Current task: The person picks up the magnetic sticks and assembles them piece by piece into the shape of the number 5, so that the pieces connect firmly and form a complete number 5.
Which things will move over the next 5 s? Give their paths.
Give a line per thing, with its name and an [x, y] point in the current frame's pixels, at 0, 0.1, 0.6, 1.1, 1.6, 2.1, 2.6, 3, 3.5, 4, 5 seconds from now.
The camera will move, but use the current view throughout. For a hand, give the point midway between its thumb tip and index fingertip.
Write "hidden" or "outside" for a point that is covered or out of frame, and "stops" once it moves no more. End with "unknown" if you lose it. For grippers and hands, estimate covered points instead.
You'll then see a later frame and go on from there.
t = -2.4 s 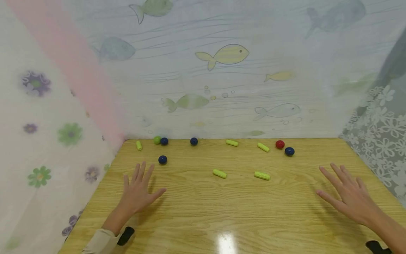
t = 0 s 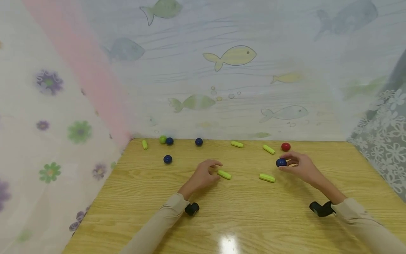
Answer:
blue magnetic ball: [281, 163] [276, 164] [250, 171] [238, 173] [235, 173] stops
blue magnetic ball: [167, 159] [167, 159] [167, 159] [167, 159] [167, 159] [167, 159] [167, 159] [167, 159] [168, 159] [181, 163] [208, 171]
left hand: [220, 171] [221, 172] [224, 176] [220, 171] [222, 172] [214, 171] [188, 160] [171, 154] [169, 157] [182, 162] [209, 170]
right hand: [277, 162] [272, 164] [247, 172] [235, 174] [229, 174] stops

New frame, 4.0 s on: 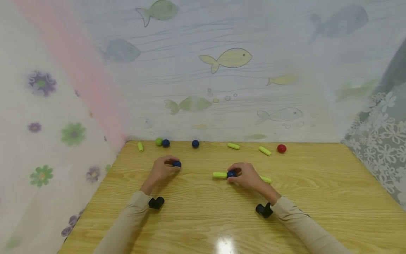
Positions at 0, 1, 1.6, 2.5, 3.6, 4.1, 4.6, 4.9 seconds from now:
blue magnetic ball: [177, 165] [205, 173] [208, 175] stops
lime green magnetic stick: [141, 147] [141, 147] [141, 147] [141, 147] [141, 147] [142, 147] [145, 156] [152, 159]
left hand: [178, 164] [205, 172] [208, 174] [176, 164] [136, 144] [141, 148] [143, 152] [150, 155]

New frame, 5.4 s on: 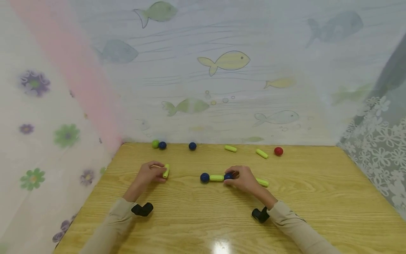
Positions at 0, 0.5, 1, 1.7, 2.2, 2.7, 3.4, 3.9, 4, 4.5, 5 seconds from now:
lime green magnetic stick: [166, 171] [183, 182] [197, 187] [203, 189] stops
left hand: [164, 167] [180, 178] [194, 183] [201, 184] [202, 185] [201, 185] [173, 165] [153, 153] [151, 151] [150, 144] [153, 143]

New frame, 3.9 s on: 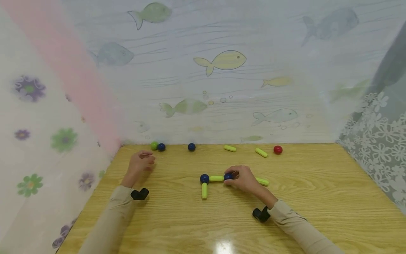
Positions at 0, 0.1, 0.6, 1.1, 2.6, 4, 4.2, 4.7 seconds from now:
green magnetic ball: [154, 145] [154, 145] [154, 145] [155, 145] [162, 160] [195, 205] [198, 207] [204, 209]
blue magnetic ball: [161, 147] [161, 147] [161, 147] [161, 147] [167, 152] [166, 167] stops
left hand: [152, 155] [150, 153] [149, 146] [152, 145] [162, 159] [195, 203] [198, 205] [204, 208]

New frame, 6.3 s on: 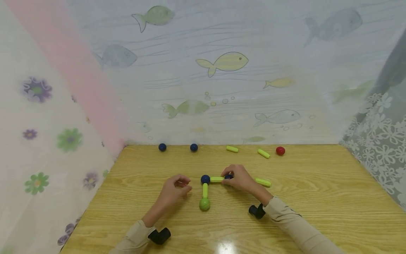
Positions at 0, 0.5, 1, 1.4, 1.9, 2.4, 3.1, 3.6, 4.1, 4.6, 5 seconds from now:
lime green magnetic stick: [263, 182] [263, 182] [263, 182] [263, 182] [262, 182] [260, 187] [242, 199] [227, 202] [217, 203] stops
left hand: [190, 185] [198, 176] [205, 177] stops
right hand: [219, 179] [220, 179] [226, 176] [244, 175] [260, 184] [259, 188] [241, 200] [227, 202] [218, 203] stops

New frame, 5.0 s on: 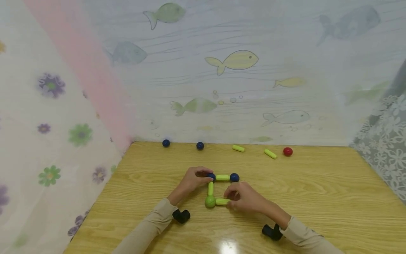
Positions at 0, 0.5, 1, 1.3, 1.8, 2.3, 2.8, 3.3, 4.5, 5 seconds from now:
blue magnetic ball: [200, 146] [200, 146] [200, 146] [200, 146] [201, 147] [207, 147] [224, 160] [239, 187] [236, 200] [237, 201]
right hand: [223, 200] [221, 168] [206, 149] [200, 143] [197, 146] [203, 149] [219, 161] [234, 187] [227, 204] [228, 204]

